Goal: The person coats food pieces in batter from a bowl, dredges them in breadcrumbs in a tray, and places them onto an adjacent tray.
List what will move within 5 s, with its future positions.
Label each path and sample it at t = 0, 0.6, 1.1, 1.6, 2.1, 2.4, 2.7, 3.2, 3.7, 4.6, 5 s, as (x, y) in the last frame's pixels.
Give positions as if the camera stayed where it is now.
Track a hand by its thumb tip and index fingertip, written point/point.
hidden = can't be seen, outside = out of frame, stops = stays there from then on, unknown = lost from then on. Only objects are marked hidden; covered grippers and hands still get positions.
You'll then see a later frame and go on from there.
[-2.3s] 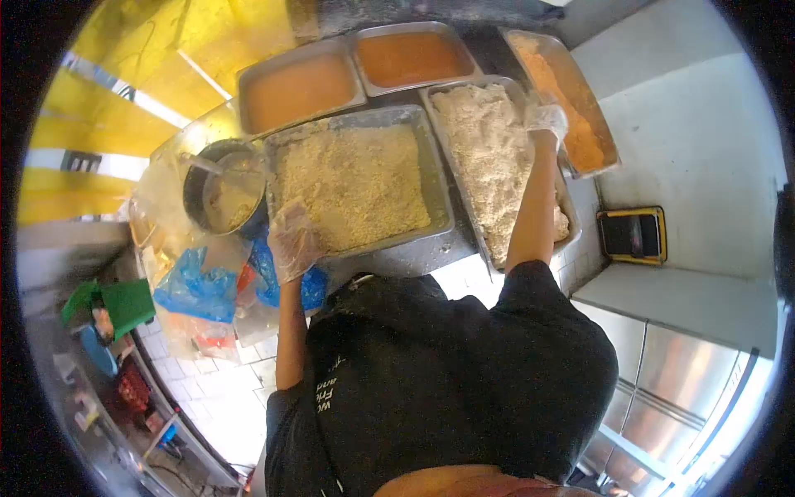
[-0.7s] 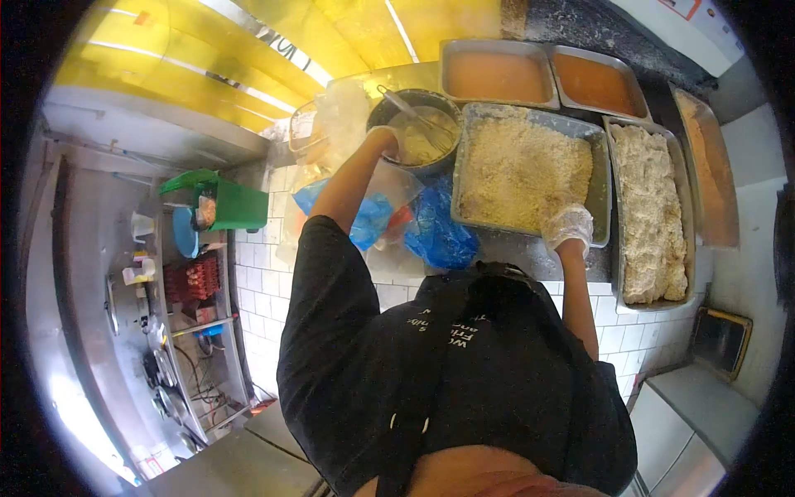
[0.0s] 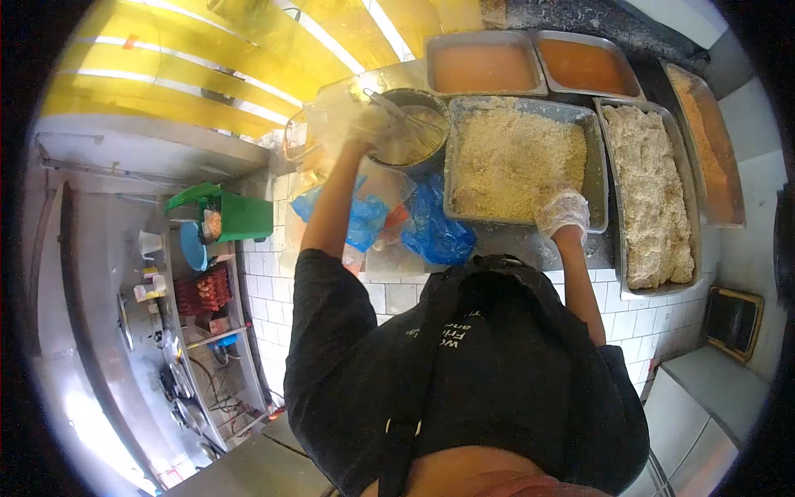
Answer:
battered chicken piece: (376, 129) (378, 119) (515, 169) (525, 175) (523, 155) (527, 157) (526, 168) (523, 174) (549, 162) (543, 167) (528, 158)
left hand: (393, 130)/(393, 127) (387, 121)/(389, 116) (485, 172)/(486, 161) (475, 186)/(477, 177) (468, 185)/(471, 175) (473, 187)/(476, 179) (478, 188)/(481, 175) (471, 187)/(472, 180) (473, 181)/(476, 179) (474, 179)/(474, 174) (470, 184)/(475, 177)
right hand: (538, 197)/(551, 193) (486, 203)/(489, 183) (552, 184)/(555, 182) (535, 195)/(537, 192) (530, 171)/(533, 160) (554, 184)/(550, 164) (546, 210)/(546, 200) (526, 184)/(533, 181) (552, 161)/(563, 153) (535, 171)/(542, 156) (556, 187)/(563, 172)

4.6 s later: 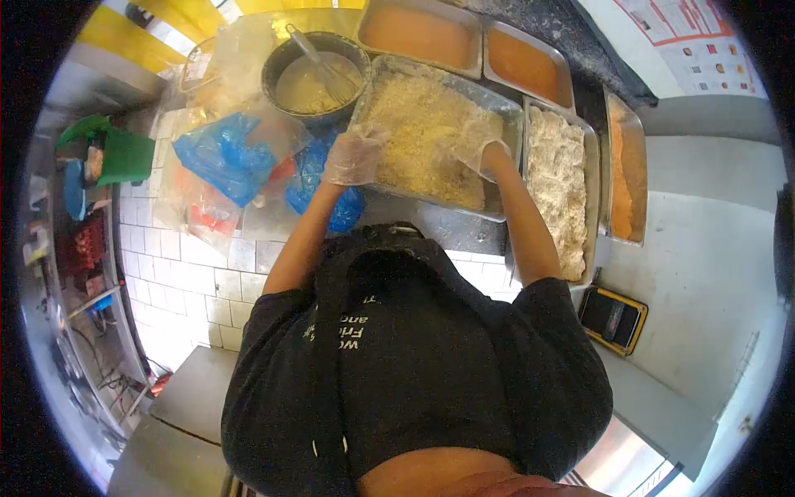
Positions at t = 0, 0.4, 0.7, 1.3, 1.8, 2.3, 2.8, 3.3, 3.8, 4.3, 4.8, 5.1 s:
battered chicken piece: (455, 147) (441, 134) (442, 136) (442, 141) (438, 135) (459, 143) (517, 147) (548, 186) hidden hidden hidden hidden
battered chicken piece: hidden hidden hidden hidden hidden hidden hidden hidden hidden hidden (306, 85) (293, 66)
left hand: (379, 143)/(380, 139) (373, 148)/(381, 141) (375, 148)/(377, 145) (370, 149)/(376, 145) (372, 149)/(375, 144) (373, 150)/(378, 143) (382, 139)/(380, 141) (373, 149)/(376, 143) (373, 151)/(373, 142) (308, 87)/(299, 88) (299, 87)/(302, 78) (304, 71)/(300, 70)
right hand: (447, 149)/(457, 136) (464, 169)/(474, 156) (435, 172)/(424, 170) (426, 131)/(425, 130) (425, 153)/(433, 145) (459, 170)/(460, 161) (537, 148)/(534, 144) (577, 176)/(581, 182) (571, 152)/(578, 162) (450, 171)/(466, 162) (453, 177)/(468, 169) (454, 171)/(471, 162)

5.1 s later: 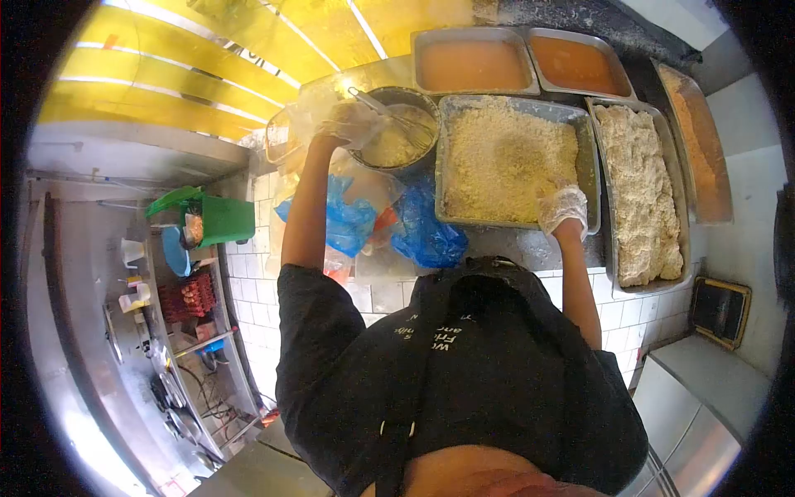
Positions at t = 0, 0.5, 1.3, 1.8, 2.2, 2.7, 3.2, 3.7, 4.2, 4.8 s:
battered chicken piece: (368, 127) (406, 118) (525, 175) (526, 174) (527, 174) (529, 173) (495, 161) (507, 168) (527, 173) (528, 169)
left hand: (379, 129)/(375, 128) (410, 109)/(420, 99) (476, 202)/(473, 203) (480, 190)/(483, 190) (481, 168)/(490, 167) (479, 201)/(478, 194) (475, 196)/(466, 202) stops
right hand: (540, 193)/(555, 179) (508, 206)/(516, 196) (550, 201)/(563, 199) (513, 199)/(522, 191) (504, 199)/(511, 190) (528, 172)/(536, 164) (533, 207)/(534, 196) (503, 181)/(511, 174) (520, 173)/(532, 156) (519, 181)/(531, 175)

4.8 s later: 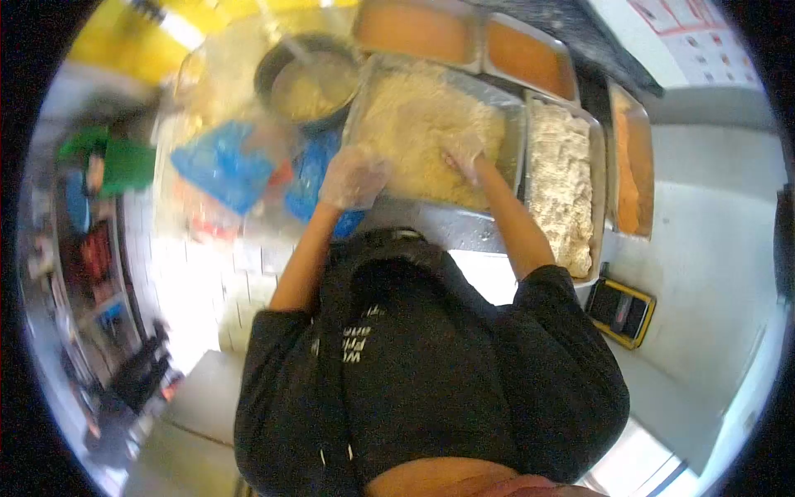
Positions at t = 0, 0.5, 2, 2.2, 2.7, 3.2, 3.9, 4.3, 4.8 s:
battered chicken piece: (447, 144) (472, 151) hidden hidden hidden hidden hidden hidden hidden
battered chicken piece: hidden hidden hidden hidden hidden hidden (297, 89) (352, 64) (437, 145)
left hand: (385, 167)/(374, 170) (388, 169)/(377, 166) (294, 93)/(293, 90) (318, 103)/(316, 98) (316, 89)/(311, 85) (315, 96)/(305, 91) (303, 85)/(292, 82) (367, 61)/(366, 57) (392, 167)/(388, 166)
right hand: (434, 155)/(448, 151) (459, 151)/(468, 142) (465, 176)/(484, 163) (457, 181)/(477, 165) (450, 176)/(467, 162) (455, 172)/(470, 161) (401, 181)/(411, 167) (428, 185)/(439, 170) (443, 160)/(452, 145)

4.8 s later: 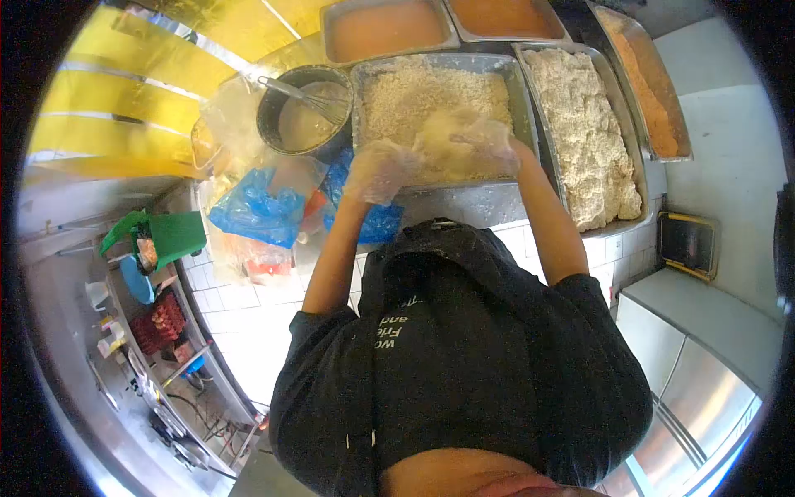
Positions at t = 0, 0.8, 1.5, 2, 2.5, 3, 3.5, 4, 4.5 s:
battered chicken piece: (442, 129) (443, 124) (430, 125) (427, 143) (434, 128) (452, 119) (636, 161) hidden hidden
left hand: (408, 164)/(404, 163) (398, 161)/(396, 156) (397, 168)/(395, 166) (397, 161)/(399, 158) (400, 160)/(398, 157) (394, 163)/(397, 155) (393, 163)/(394, 157) (392, 156)/(391, 151) (292, 119)/(285, 112)
right hand: (451, 141)/(459, 123) (419, 132)/(426, 137) (422, 152)/(421, 147) (435, 155)/(433, 140) (457, 169)/(467, 153) (439, 141)/(440, 125) (623, 139)/(631, 142) (626, 148)/(632, 143) (539, 147)/(560, 132)

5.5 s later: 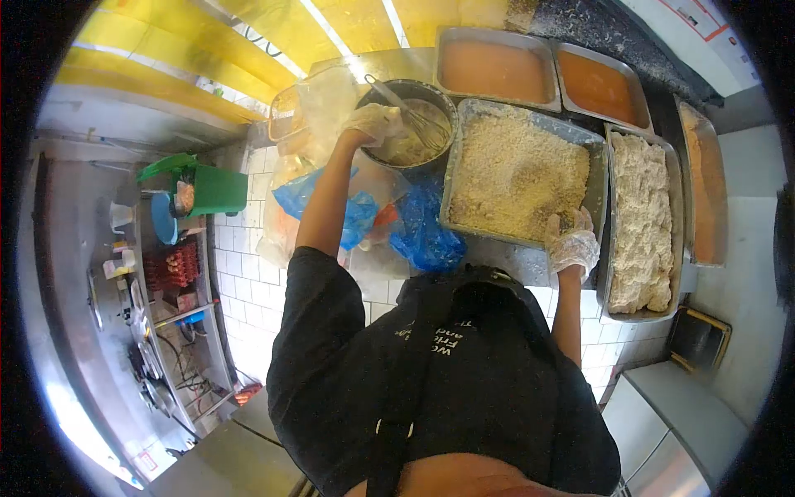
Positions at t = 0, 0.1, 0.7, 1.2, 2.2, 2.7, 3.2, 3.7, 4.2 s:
battered chicken piece: (395, 127) (393, 125) (399, 116) (395, 108) (407, 126) (410, 140) (381, 119) (509, 170) (512, 188)
left hand: (385, 128)/(388, 121) (386, 127)/(391, 121) (409, 120)/(409, 116) (385, 91)/(397, 105) (390, 123)/(392, 119) (404, 138)/(399, 136) (391, 119)/(380, 115) (484, 169)/(482, 161) (476, 200)/(481, 194)
right hand: (556, 219)/(577, 214) (557, 219)/(576, 216) (492, 174)/(505, 156) (399, 122)/(396, 112) (407, 121)/(404, 117) (492, 162)/(503, 150) (530, 226)/(534, 219) (545, 223)/(553, 214) (525, 220)/(528, 212)

